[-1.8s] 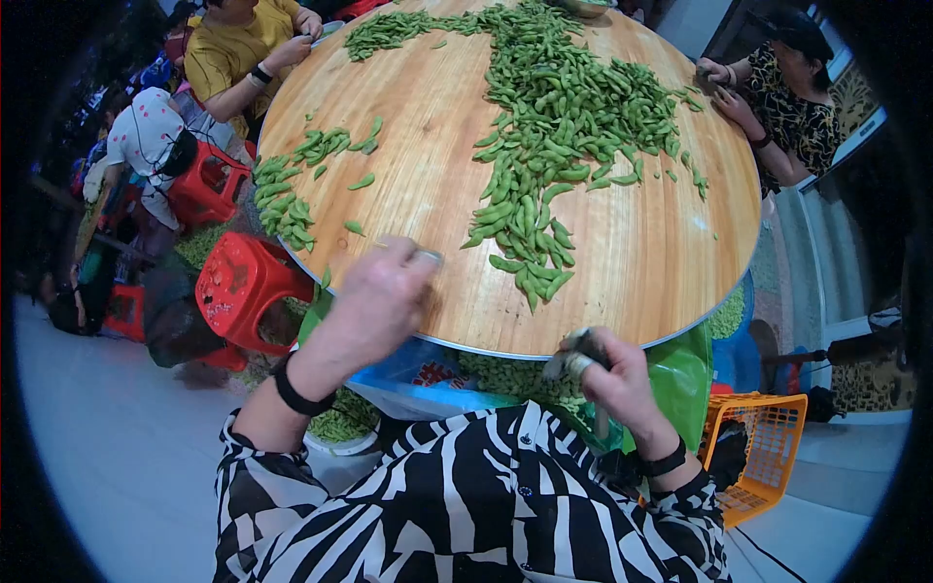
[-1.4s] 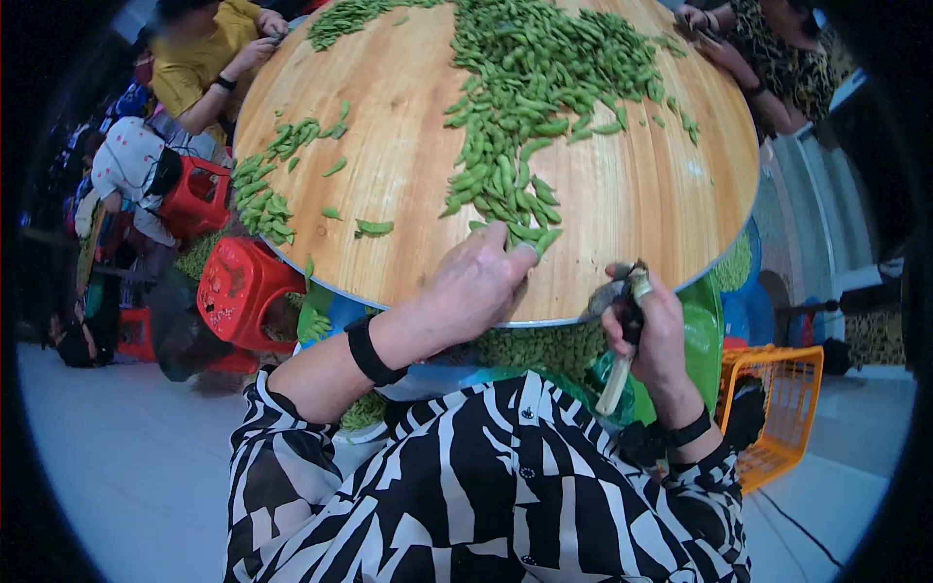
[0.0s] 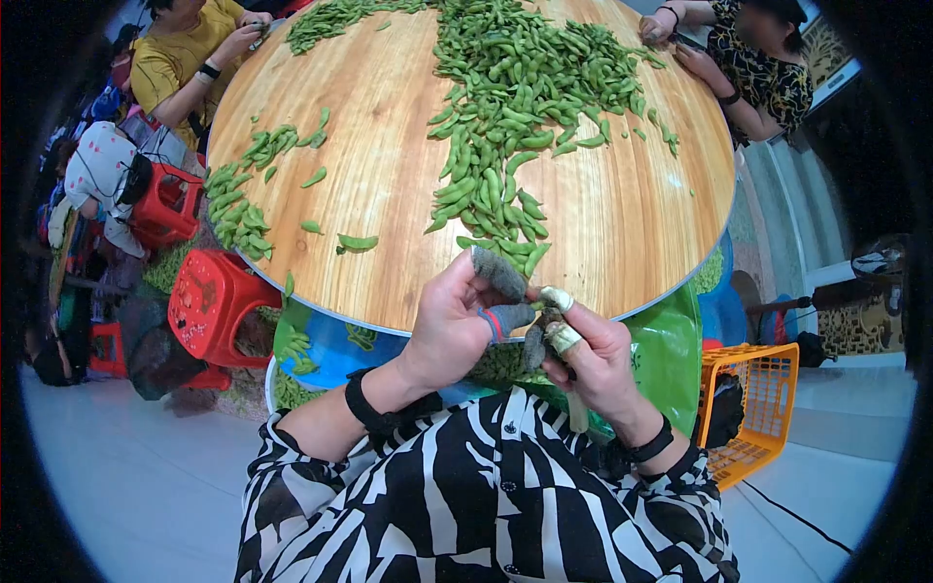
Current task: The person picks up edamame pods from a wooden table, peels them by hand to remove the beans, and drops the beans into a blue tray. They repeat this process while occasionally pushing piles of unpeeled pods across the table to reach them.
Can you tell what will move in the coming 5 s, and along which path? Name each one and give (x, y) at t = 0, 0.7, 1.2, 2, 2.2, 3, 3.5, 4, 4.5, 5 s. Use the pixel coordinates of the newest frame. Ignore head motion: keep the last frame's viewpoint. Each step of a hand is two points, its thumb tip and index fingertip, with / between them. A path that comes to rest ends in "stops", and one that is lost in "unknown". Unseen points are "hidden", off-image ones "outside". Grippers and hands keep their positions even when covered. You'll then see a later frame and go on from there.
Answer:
small knife with pale handle: (569, 373) (619, 367) (620, 363) (590, 352) (578, 347) (566, 323) (568, 362) (598, 362) (586, 365) (570, 348)
green edamame pod: (535, 305) (555, 303) (556, 310) (561, 294) (553, 301) (532, 303) (427, 292) (334, 284) stops
left hand: (529, 315)/(518, 276) (554, 314)/(563, 290) (563, 296)/(568, 293) (550, 315)/(551, 300) (536, 323)/(534, 302) (521, 311)/(519, 282) (363, 302)/(353, 283) (530, 280)/(534, 267) (506, 254)/(515, 246) (526, 259)/(532, 240)
right hand: (556, 328)/(534, 290) (601, 314)/(567, 290) (597, 324)/(567, 298) (572, 298)/(566, 300) (559, 310)/(551, 311) (546, 323)/(554, 302) (557, 365)/(540, 345) (593, 318)/(570, 304) (578, 315)/(548, 299) (569, 292)/(541, 273)

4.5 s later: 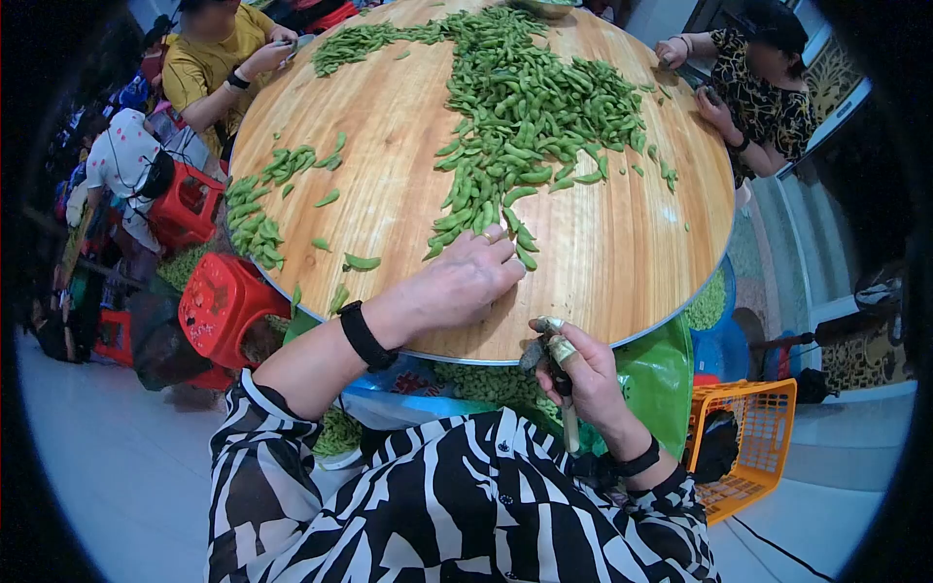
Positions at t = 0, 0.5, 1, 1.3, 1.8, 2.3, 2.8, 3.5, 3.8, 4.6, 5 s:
small knife with pale handle: (564, 391) (548, 373) (529, 372) (533, 375) (542, 387) (531, 383) (541, 391) (515, 375) (529, 376) (541, 377) (537, 380)
green edamame pod: hidden (526, 292) (507, 296) (508, 301) (511, 311) (510, 307) (506, 312) (498, 295) (486, 304) (509, 330) (509, 340)
left hand: (495, 283)/(504, 276) (510, 288)/(515, 270) (497, 307)/(498, 296) (497, 318)/(498, 300) (495, 319)/(499, 302) (484, 322)/(491, 305) (476, 333)/(488, 309) (483, 298)/(484, 290) (479, 296)/(485, 293) (504, 327)/(505, 312) (501, 329)/(504, 318)
right hand: (558, 343)/(532, 327) (549, 320)/(525, 302) (532, 322)/(507, 293) (534, 320)/(507, 300) (538, 327)/(504, 310) (529, 328)/(502, 307) (529, 326)/(502, 313) (509, 326)/(494, 302) (514, 326)/(497, 302) (526, 334)/(515, 336) (526, 341)/(511, 340)

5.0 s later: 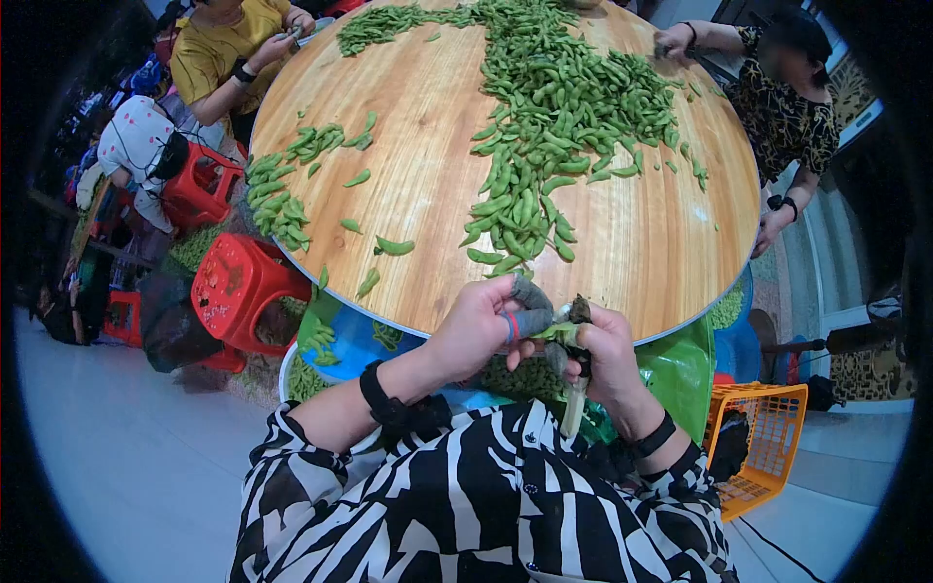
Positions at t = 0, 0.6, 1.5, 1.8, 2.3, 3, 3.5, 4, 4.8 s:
green edamame pod: (555, 332) (550, 335) (560, 339) (558, 343) (473, 308) (363, 263) stops
green edamame pod: hidden hidden (522, 290) (522, 290) (522, 290) (555, 302) (549, 306) (548, 312) (541, 325)
left hand: (545, 321)/(547, 309) (538, 321)/(544, 319) (541, 335)/(546, 322) (539, 347)/(544, 330) (414, 296)/(423, 275) (546, 309)/(550, 298) (538, 313)/(541, 297) (533, 308)/(545, 307) (532, 314)/(543, 326)
right hand: (569, 333)/(554, 332) (567, 344)/(560, 342) (564, 344)/(560, 332) (557, 355)/(559, 341) (568, 377)/(564, 369) (585, 322)/(558, 293) (570, 328)/(548, 296) (571, 329)/(544, 302) (573, 345)/(547, 319)

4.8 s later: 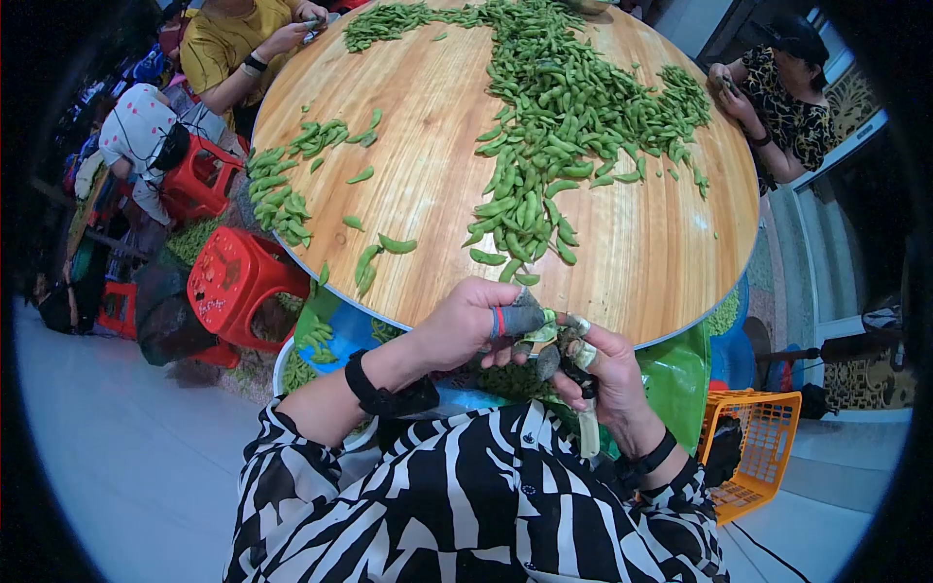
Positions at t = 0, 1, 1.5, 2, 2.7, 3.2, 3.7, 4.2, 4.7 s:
small knife with pale handle: (583, 391) (583, 350) (589, 362) (584, 388) (588, 383) (581, 384) (580, 395) (581, 385) (594, 347)
green edamame pod: (544, 326) (546, 347) (561, 357) (513, 326) (444, 281) stops
green edamame pod: hidden (521, 298) (521, 298) (521, 298) (561, 310) (558, 317) (549, 323) (557, 308) (567, 342)
left hand: (536, 316)/(545, 328) (528, 345)/(537, 353) (537, 364)/(550, 349) (466, 302)/(491, 275) (556, 319)/(557, 300) (554, 322)/(545, 285) (536, 337)/(547, 315) (540, 314)/(543, 299) (546, 353)/(561, 337)
right hand: (575, 347)/(550, 321) (567, 360)/(571, 343) (580, 377)/(578, 360) (574, 382)/(559, 364) (592, 335)/(568, 307) (581, 339)/(553, 312) (574, 339)/(545, 318) (571, 340)/(551, 311) (575, 349)/(585, 332)

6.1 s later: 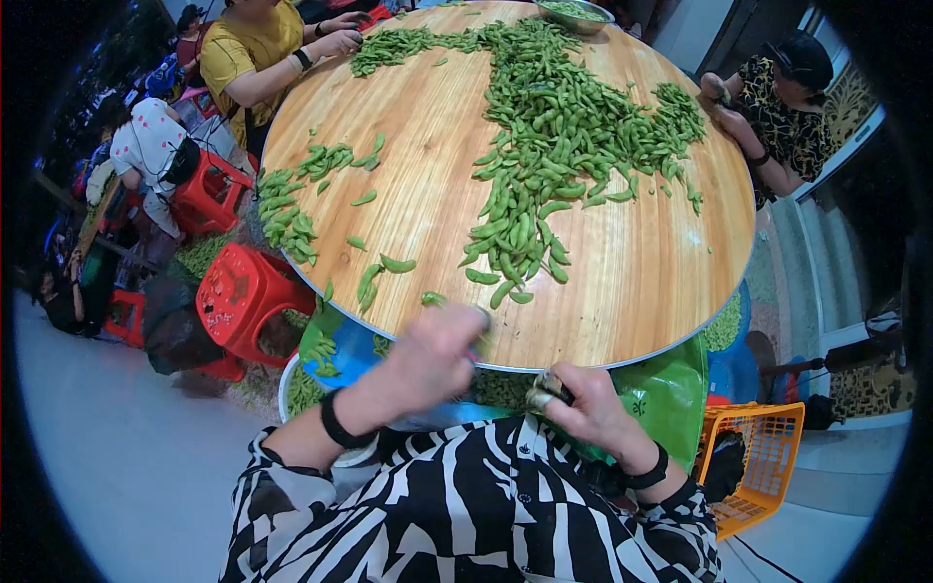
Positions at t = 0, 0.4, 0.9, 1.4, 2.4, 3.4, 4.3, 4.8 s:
small knife with pale handle: (555, 388) (575, 379) (581, 394) (574, 394) (583, 399) (572, 365) (586, 369) (578, 397)
green edamame pod: (478, 344) (460, 325) (437, 301) (437, 301) (437, 301) (437, 301) hidden hidden
green edamame pod: hidden (514, 282) (564, 323) (556, 326) (553, 345) (551, 369) hidden hidden
left hand: (468, 348)/(480, 328) (491, 303)/(505, 291) (549, 335)/(555, 319) (542, 334)/(547, 316) (541, 343)/(540, 351) (542, 367)/(534, 365) (424, 281)/(422, 265) (452, 298)/(454, 284)
right hand: (546, 399)/(556, 387) (559, 381)/(557, 374) (588, 342)/(563, 309) (574, 348)/(554, 315) (568, 358)/(551, 337) (558, 379)/(569, 367) (562, 374)/(564, 366) (570, 361)/(548, 344)

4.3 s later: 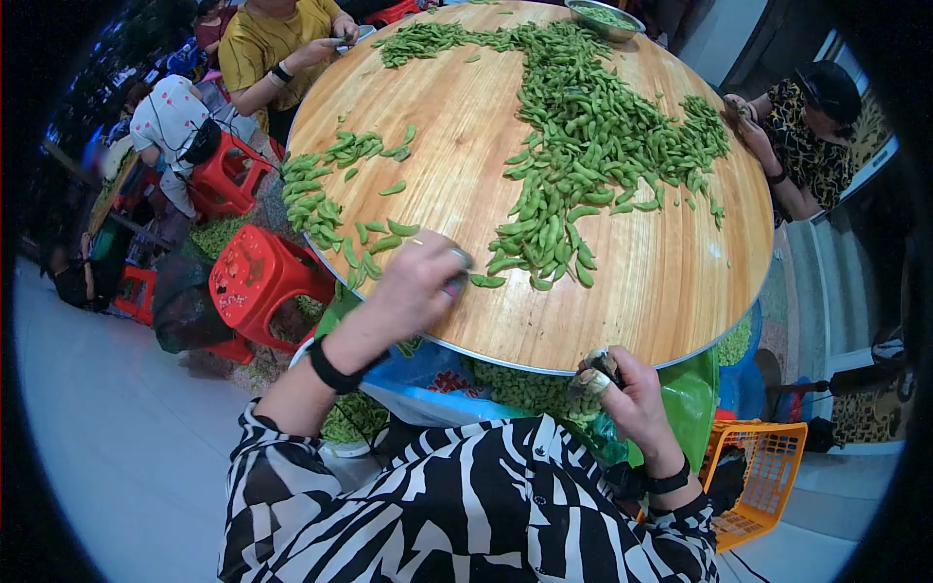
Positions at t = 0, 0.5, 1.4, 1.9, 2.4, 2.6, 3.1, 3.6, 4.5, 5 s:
small knife with pale handle: (608, 373) (598, 401) (578, 390) (578, 392) (604, 402) (607, 403) (590, 409) (604, 354) (601, 404) (586, 392)
green edamame pod: (487, 280) (494, 290) (561, 321) (559, 323) (575, 348) (582, 336) (569, 332) (571, 333) (409, 225) (409, 225)
green edamame pod: hidden hidden hidden hidden hidden hidden hidden hidden (514, 254) (567, 319)
left hand: (454, 275)/(454, 260) (479, 294)/(483, 280) (552, 330)/(549, 303) (551, 334)/(544, 307) (561, 339)/(557, 322) (568, 353)/(569, 326) (550, 339)/(565, 324) (559, 341)/(564, 326) (496, 274)/(500, 261) (555, 326)/(561, 322)
right hand: (585, 377)/(587, 369) (594, 365)/(573, 346) (580, 347)/(556, 318) (573, 347)/(549, 321) (590, 364)/(566, 335) (597, 351)/(572, 335) (583, 348)/(560, 350) (582, 351)/(587, 336) (587, 367)/(569, 351) (588, 343)/(564, 310)

